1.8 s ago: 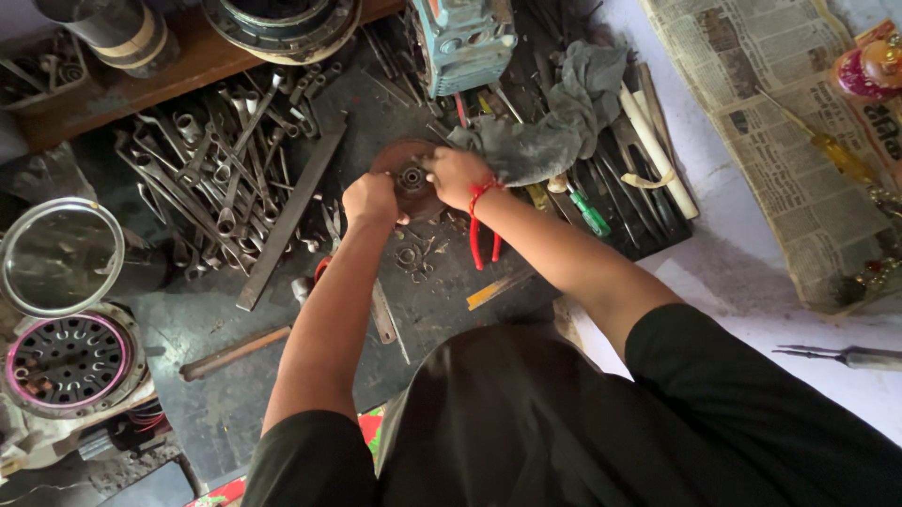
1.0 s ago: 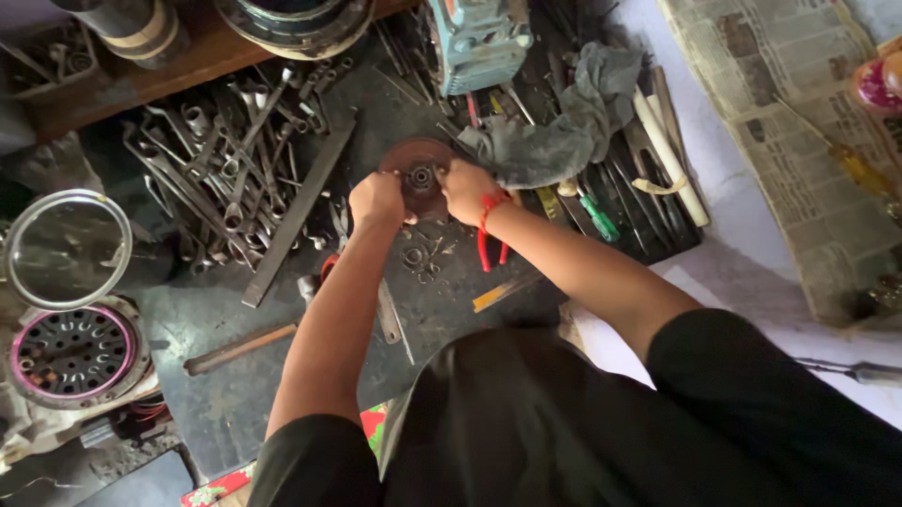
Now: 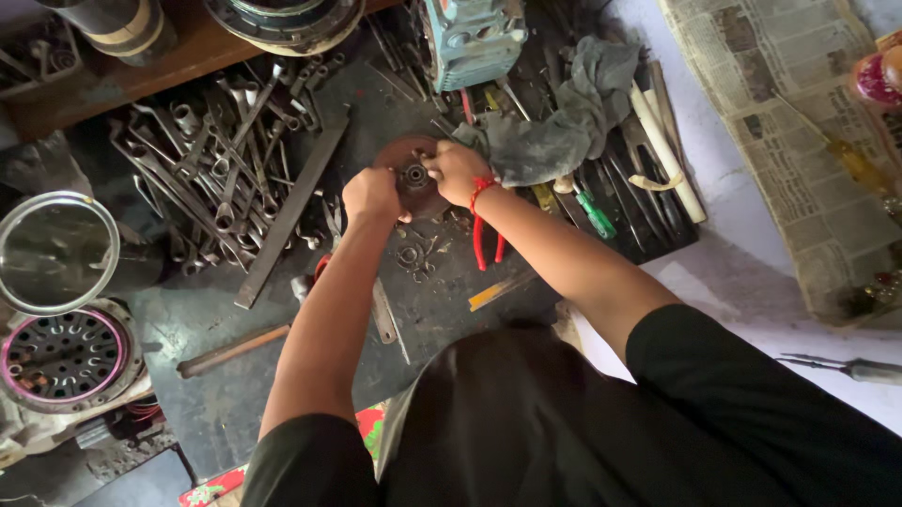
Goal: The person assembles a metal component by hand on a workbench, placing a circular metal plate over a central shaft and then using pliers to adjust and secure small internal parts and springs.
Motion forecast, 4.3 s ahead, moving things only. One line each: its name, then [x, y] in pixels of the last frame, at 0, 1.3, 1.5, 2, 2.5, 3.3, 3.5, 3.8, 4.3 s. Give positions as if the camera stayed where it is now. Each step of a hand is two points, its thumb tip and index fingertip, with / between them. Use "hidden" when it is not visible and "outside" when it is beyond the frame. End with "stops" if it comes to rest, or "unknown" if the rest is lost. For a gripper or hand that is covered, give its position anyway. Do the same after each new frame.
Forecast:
small dark piece of sandpaper: [426, 159] [432, 184] [429, 181] [421, 173] [422, 171] [427, 151] [415, 180] [419, 172] [426, 159]
right hand: [433, 172]/[423, 167] [443, 200]/[434, 197] [444, 168]/[425, 163] [438, 180]/[419, 173] [437, 173]/[425, 174] [432, 155]/[425, 157] [428, 185]/[417, 189] [428, 183]/[413, 182] [432, 163]/[424, 163]

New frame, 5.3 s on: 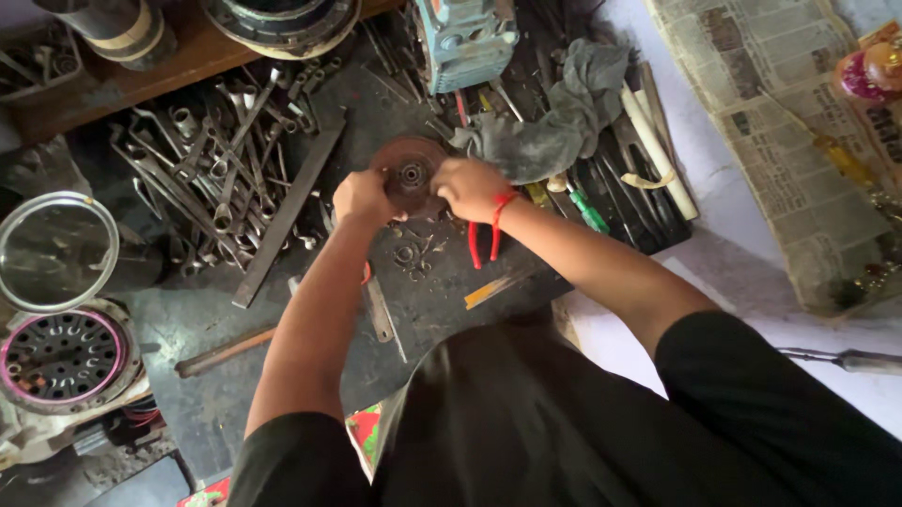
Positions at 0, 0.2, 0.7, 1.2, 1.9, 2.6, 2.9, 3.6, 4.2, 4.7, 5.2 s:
rusty circular metal plate: [410, 175] [412, 171] [414, 168] [419, 146] [429, 141] [423, 144] [427, 141] [417, 146] stops
small dark piece of sandpaper: [438, 190] [459, 181] [454, 190] [467, 143] [458, 121] [454, 111] [453, 107] [435, 141] hidden hidden hidden
left hand: [400, 219]/[387, 177] [389, 157]/[354, 142] [390, 146]/[361, 138] [419, 131]/[406, 109] [437, 148]/[421, 130] [424, 138]/[418, 125] [434, 148]/[416, 133] [427, 144]/[415, 140] [425, 140]/[419, 126] [426, 138]/[419, 126] [431, 145]/[424, 133]
right hand: [443, 190]/[438, 191] [456, 183]/[450, 180] [448, 190]/[446, 185] [471, 148]/[467, 143] [451, 111]/[444, 100] [414, 141]/[415, 133] [445, 105]/[451, 101] [421, 136]/[428, 134] [411, 152]/[418, 146] stops

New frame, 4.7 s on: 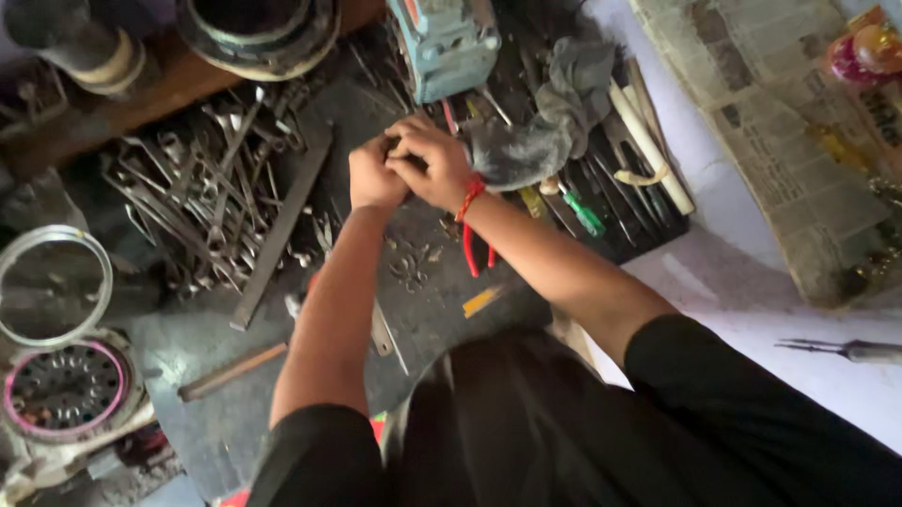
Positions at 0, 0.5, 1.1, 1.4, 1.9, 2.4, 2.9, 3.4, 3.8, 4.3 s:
rusty circular metal plate: [407, 158] [407, 160] [411, 149] [411, 148] [415, 151] [411, 171] [400, 179] stops
small dark piece of sandpaper: hidden hidden [441, 131] [429, 149] [442, 141] [434, 151] hidden hidden hidden hidden
left hand: [411, 149]/[404, 138] [417, 155]/[409, 144] [422, 157]/[404, 149] [425, 156]/[408, 148] [426, 157]/[407, 156] [417, 191]/[394, 181] [403, 184]/[389, 179] [397, 177]/[391, 179] [416, 180]/[406, 180] [414, 184]/[408, 174]
right hand: [399, 164]/[406, 157] [401, 166]/[409, 159] [426, 131]/[429, 128] [419, 147]/[423, 144] [426, 138]/[433, 138] [417, 149]/[420, 139] [391, 173]/[387, 161] [393, 178]/[383, 174] [409, 168]/[402, 159] [411, 175]/[403, 172]

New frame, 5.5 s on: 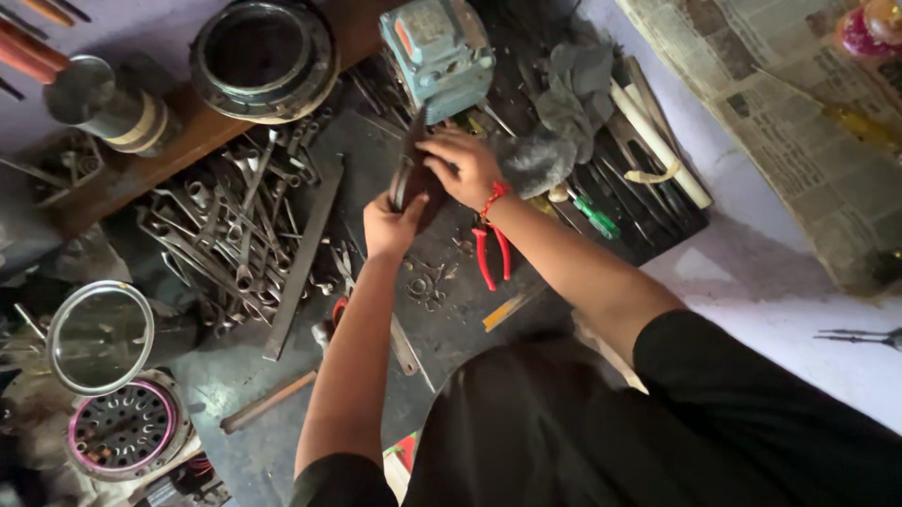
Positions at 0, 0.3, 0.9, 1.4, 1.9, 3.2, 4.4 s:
rusty circular metal plate: [416, 187] [414, 190] [422, 188] [419, 191] [421, 192] [410, 197] [396, 195]
small dark piece of sandpaper: [417, 130] [422, 158] [423, 149] [434, 156] [441, 158] [399, 176] hidden
left hand: [425, 196]/[416, 195] [423, 206]/[411, 210] [425, 183]/[402, 177] [413, 188]/[398, 184] [416, 194]/[400, 190] [413, 201]/[396, 187] [412, 185]/[395, 169]
right hand: [425, 157]/[420, 144] [414, 166]/[414, 154] [419, 159]/[411, 145] [434, 159]/[436, 147] [444, 162]/[437, 158] [404, 183]/[402, 171] [396, 181]/[391, 171]

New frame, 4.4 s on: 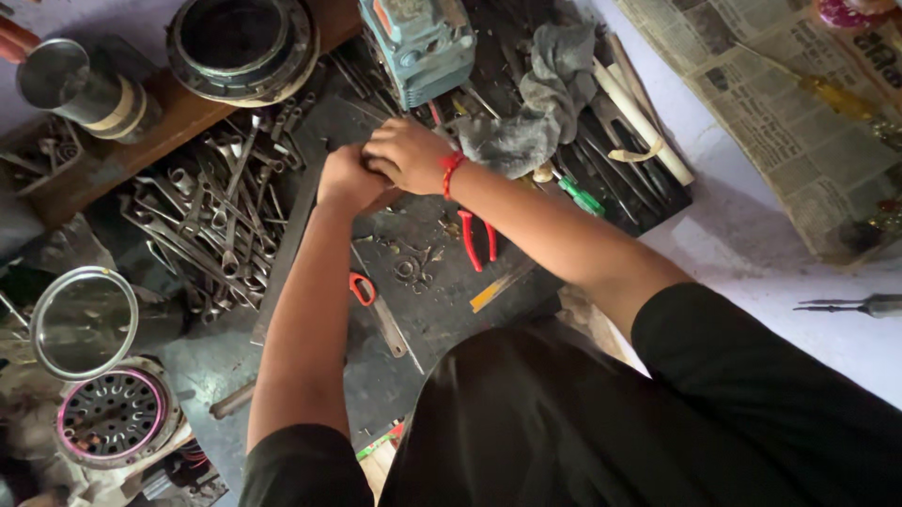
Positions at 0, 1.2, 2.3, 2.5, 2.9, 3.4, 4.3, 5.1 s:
small dark piece of sandpaper: hidden hidden [400, 143] [407, 147] [419, 153] [441, 149] [454, 177] [455, 180]
small metal ring: [406, 268] [406, 268] [406, 268] [406, 268] [406, 268] [406, 268] [406, 268] [388, 184]
left hand: [394, 175]/[377, 159] [387, 175]/[364, 169] [381, 188]/[365, 170] [382, 187]/[365, 171] [379, 184]/[365, 167] [371, 180]/[348, 169] [371, 227]/[362, 216] [386, 185]/[377, 171]
right hand: [377, 169]/[372, 159] [367, 158]/[362, 158] [398, 140]/[397, 131] [380, 153]/[374, 147] [410, 155]/[410, 144] [433, 155]/[434, 141] [440, 188]/[447, 183] [444, 187]/[449, 183]

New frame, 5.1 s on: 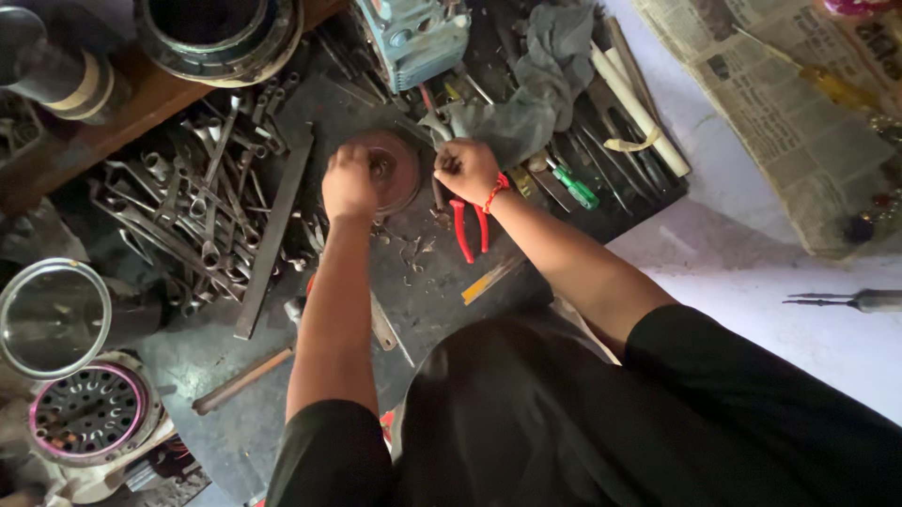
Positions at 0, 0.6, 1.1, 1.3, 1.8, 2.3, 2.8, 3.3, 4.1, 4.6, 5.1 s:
left hand: [376, 167]/[367, 152] [376, 192]/[360, 162] [378, 186]/[362, 165] [369, 175]/[358, 161] [379, 187]/[375, 167] [385, 192]/[368, 162] [385, 190]/[362, 163] [386, 189]/[362, 162] [350, 241]/[339, 224] [367, 238]/[365, 227] [366, 237]/[367, 226]

